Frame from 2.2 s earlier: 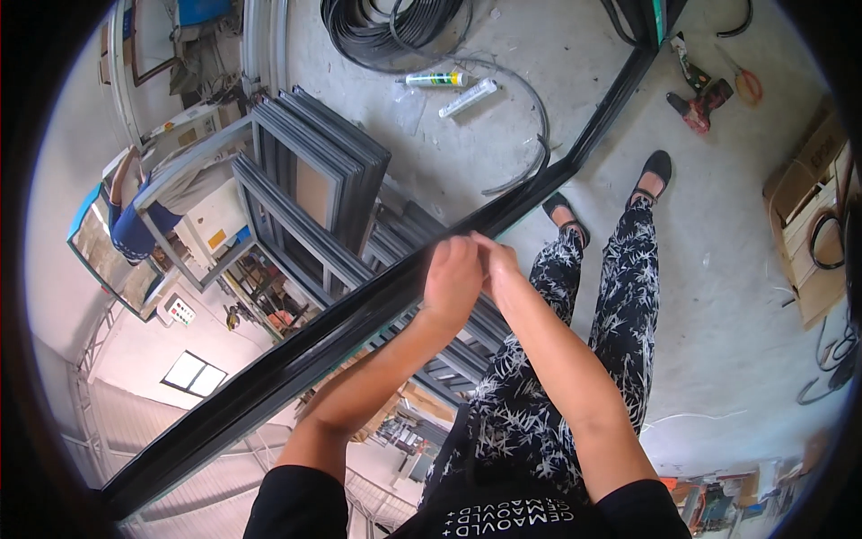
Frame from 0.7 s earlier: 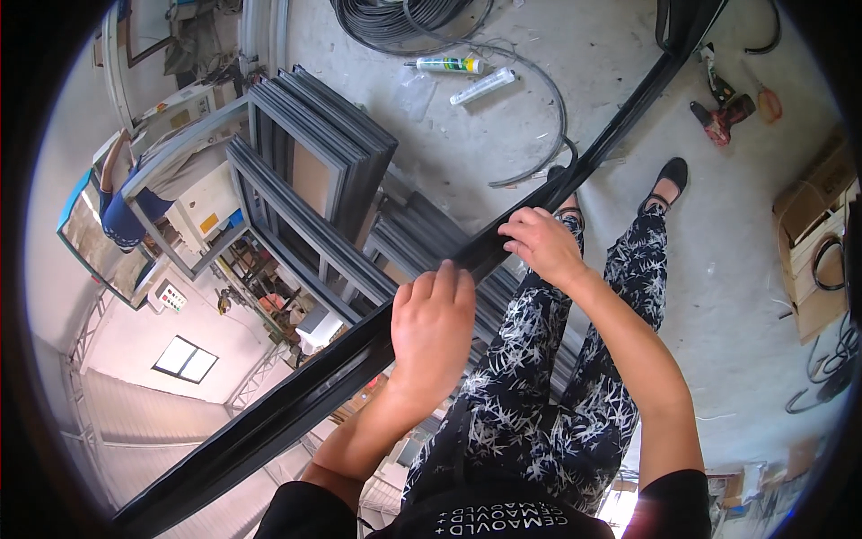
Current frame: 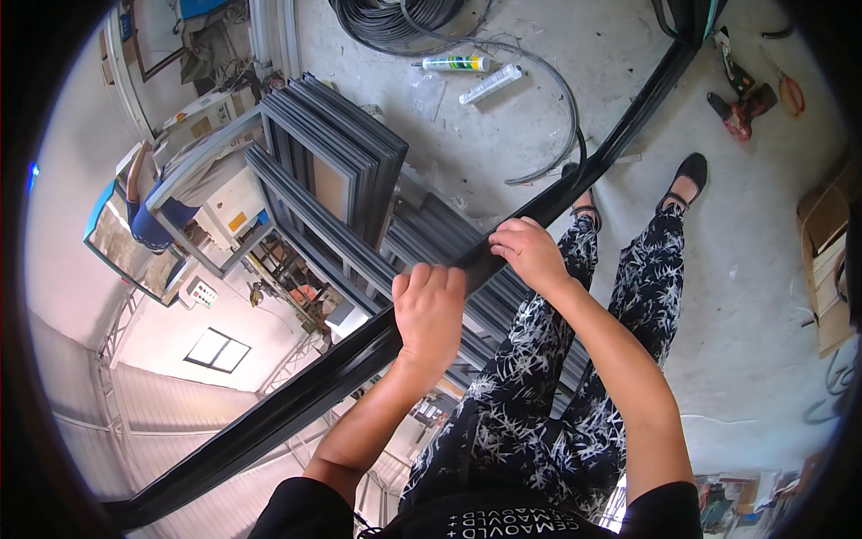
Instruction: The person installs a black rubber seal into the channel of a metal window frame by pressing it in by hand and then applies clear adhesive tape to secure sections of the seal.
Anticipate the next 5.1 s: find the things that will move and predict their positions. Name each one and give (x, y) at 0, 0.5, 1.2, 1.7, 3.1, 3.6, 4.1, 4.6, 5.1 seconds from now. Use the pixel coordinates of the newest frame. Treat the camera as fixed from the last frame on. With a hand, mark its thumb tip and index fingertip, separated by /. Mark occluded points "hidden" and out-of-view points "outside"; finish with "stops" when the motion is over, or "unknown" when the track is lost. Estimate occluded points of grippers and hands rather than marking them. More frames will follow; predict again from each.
black rubber seal strip: (474, 263) (464, 261) (462, 243) (468, 237) (428, 267) (406, 281) (407, 278) (456, 237) (434, 243)
left hand: (456, 291)/(456, 290) (450, 288)/(452, 285) (473, 304)/(470, 274) (469, 295)/(471, 274) (376, 365)/(384, 342) (333, 372)/(338, 351) (351, 371)/(357, 347) (450, 331)/(434, 299) (474, 389)/(484, 375)
right hand: (496, 251)/(495, 244) (490, 250)/(490, 242) (494, 239)/(487, 243) (486, 255)/(484, 251) (435, 296)/(439, 289) (412, 316)/(415, 309) (388, 338)/(395, 325) (501, 313)/(497, 313) (524, 382)/(535, 374)

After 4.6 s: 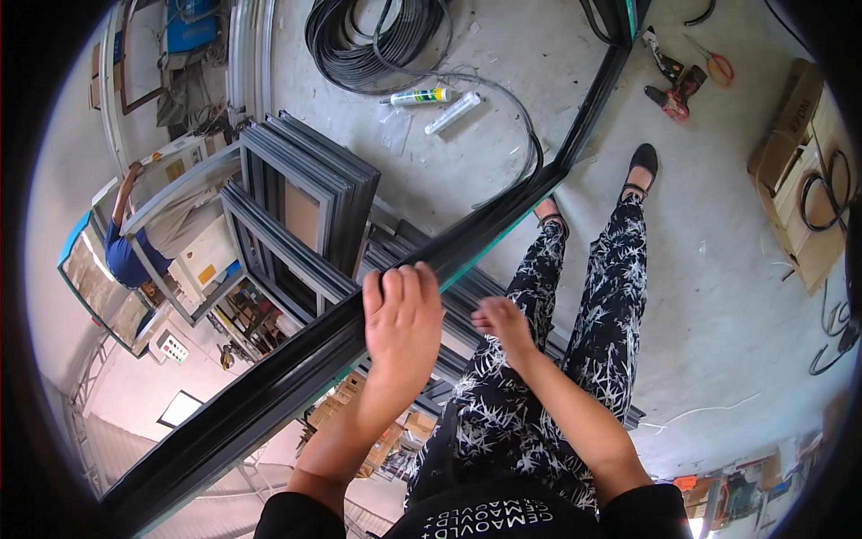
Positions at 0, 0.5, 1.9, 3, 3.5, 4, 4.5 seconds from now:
black rubber seal strip: (428, 256) (408, 265) (408, 265) (445, 235) (447, 250) (443, 261) (448, 260)
left hand: (438, 307)/(420, 270) (468, 387)/(476, 370) (646, 487)/(648, 482) (561, 173)/(558, 174) (551, 177)/(550, 180) (539, 186)/(540, 187) (542, 188)/(543, 189)
right hand: (484, 304)/(479, 307) (519, 368)/(529, 357) (776, 420)/(771, 423) (612, 203)/(611, 201) (602, 208)/(598, 211) (571, 202)/(573, 206) (540, 183)/(537, 194)

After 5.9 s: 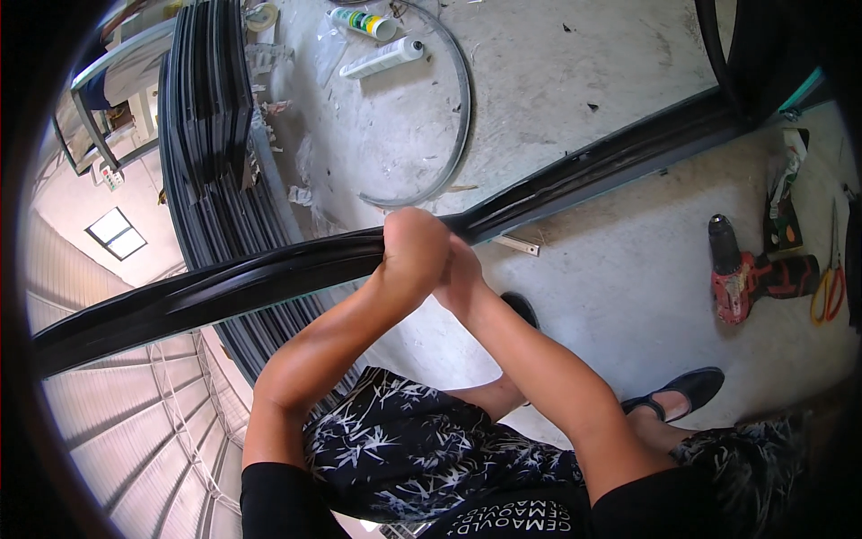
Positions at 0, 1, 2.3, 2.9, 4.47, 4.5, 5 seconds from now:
black rubber seal strip: (323, 256) (326, 253) (290, 250) (301, 249) (306, 219) (302, 218) (262, 219)
left hand: (422, 250)/(421, 249) (436, 247)/(435, 244) (387, 260)/(387, 260) (394, 259)/(395, 258) (396, 260)/(395, 264) (393, 261)/(392, 266) (330, 272)/(328, 274)
right hand: (444, 232)/(427, 232) (452, 233)/(435, 235) (449, 229)/(434, 226) (445, 232)/(426, 230) (416, 258)/(415, 234) (415, 258)/(412, 233) (412, 258)/(397, 231)

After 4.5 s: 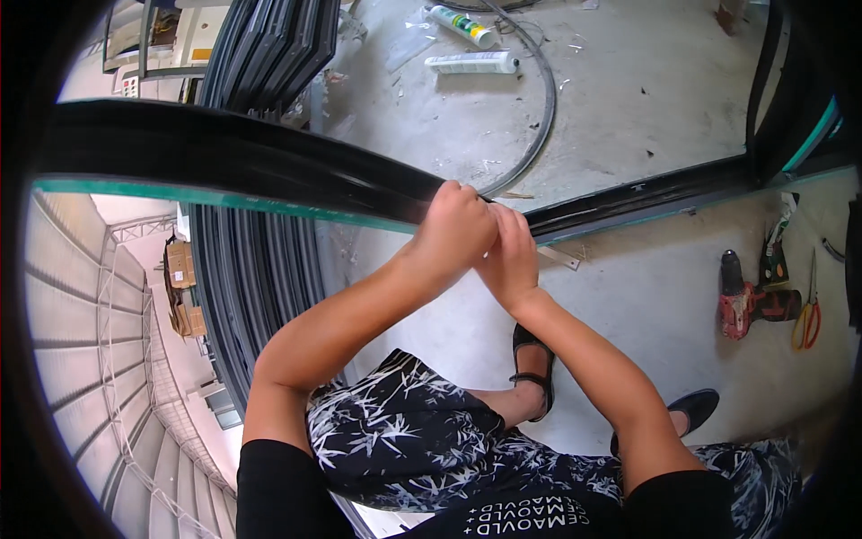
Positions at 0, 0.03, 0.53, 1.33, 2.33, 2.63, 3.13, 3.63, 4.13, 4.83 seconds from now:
black rubber seal strip: (357, 175) (354, 173) (311, 157) (327, 127) (295, 150) (299, 148) (304, 153) (301, 152) (300, 155) (286, 169)
left hand: (463, 232)/(460, 236) (462, 232)/(459, 236) (413, 212)/(409, 214) (432, 220)/(429, 212) (412, 211)/(414, 214) (404, 205)/(400, 212) (404, 219)/(412, 210) (404, 220)/(411, 212) (402, 214)/(406, 215) (397, 216)/(406, 213)
right hand: (469, 243)/(483, 215) (469, 242)/(482, 213) (473, 237)/(475, 204) (464, 200)/(462, 165) (455, 213)/(455, 186) (453, 213)/(455, 187) (454, 216)/(456, 189) (455, 213)/(457, 187) (448, 213)/(448, 183) (458, 253)/(455, 212)

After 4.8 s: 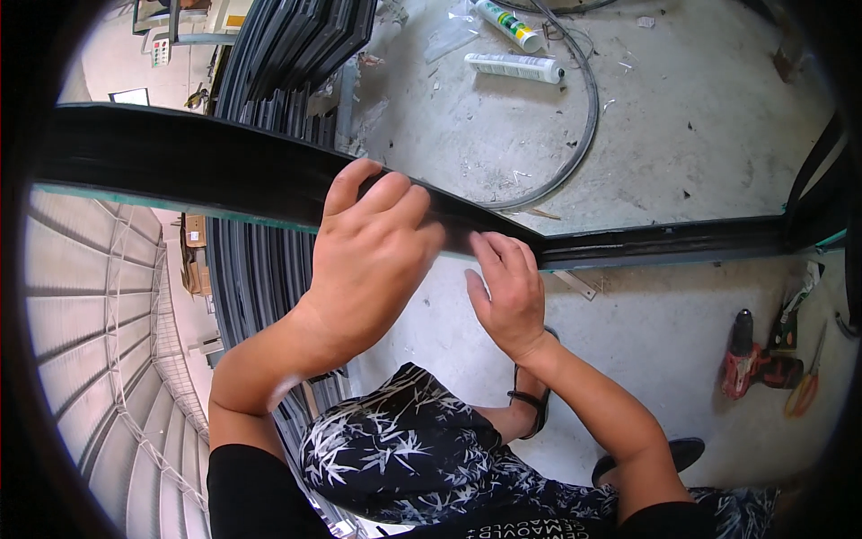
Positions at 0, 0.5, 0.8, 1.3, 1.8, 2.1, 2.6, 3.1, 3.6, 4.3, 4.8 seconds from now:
black rubber seal strip: (303, 172) (300, 194) (298, 193) (294, 205) (292, 208) (295, 206) (296, 197) (298, 188) (265, 172) (237, 156) (213, 157)
left hand: (415, 241)/(426, 238) (418, 251)/(426, 242) (427, 238)/(422, 241) (425, 256)/(435, 251) (433, 232)/(429, 234) (425, 232)/(435, 231) (428, 230)/(437, 229) (426, 233)/(445, 230) (269, 242)/(193, 241) (321, 196)/(289, 189) (295, 179)/(268, 186)
right hand: (475, 275)/(477, 234) (478, 275)/(474, 236) (482, 265)/(475, 235) (512, 262)/(506, 237) (484, 253)/(463, 230) (494, 252)/(470, 232) (508, 254)/(488, 236) (516, 255)/(510, 229) (401, 232)/(398, 200) (379, 194)/(378, 186) (376, 195)/(375, 183)

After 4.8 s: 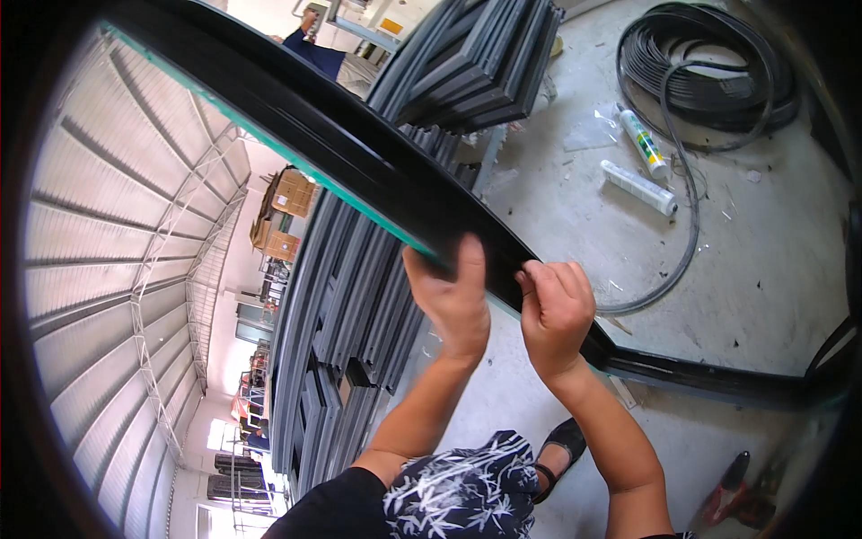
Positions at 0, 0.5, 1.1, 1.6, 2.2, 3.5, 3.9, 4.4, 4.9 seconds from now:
black rubber seal strip: (404, 182) (371, 149) (427, 223) (429, 228) (420, 208) (462, 216) (465, 215) (476, 218) (492, 227)
left hand: (473, 239)/(442, 229) (405, 192)/(386, 191) (498, 278)/(456, 235) (495, 270)/(454, 233) (510, 276)/(473, 254) (539, 295)/(508, 268) (536, 294)/(505, 267) (548, 302)/(521, 277) (562, 310)/(538, 286)
right hand: (524, 275)/(529, 269) (524, 275)/(529, 270) (532, 317)/(542, 307) (534, 301)/(543, 297) (541, 293)/(547, 288) (551, 313)/(560, 307) (560, 318)/(569, 307) (575, 311)/(579, 302) (600, 323)/(597, 316)

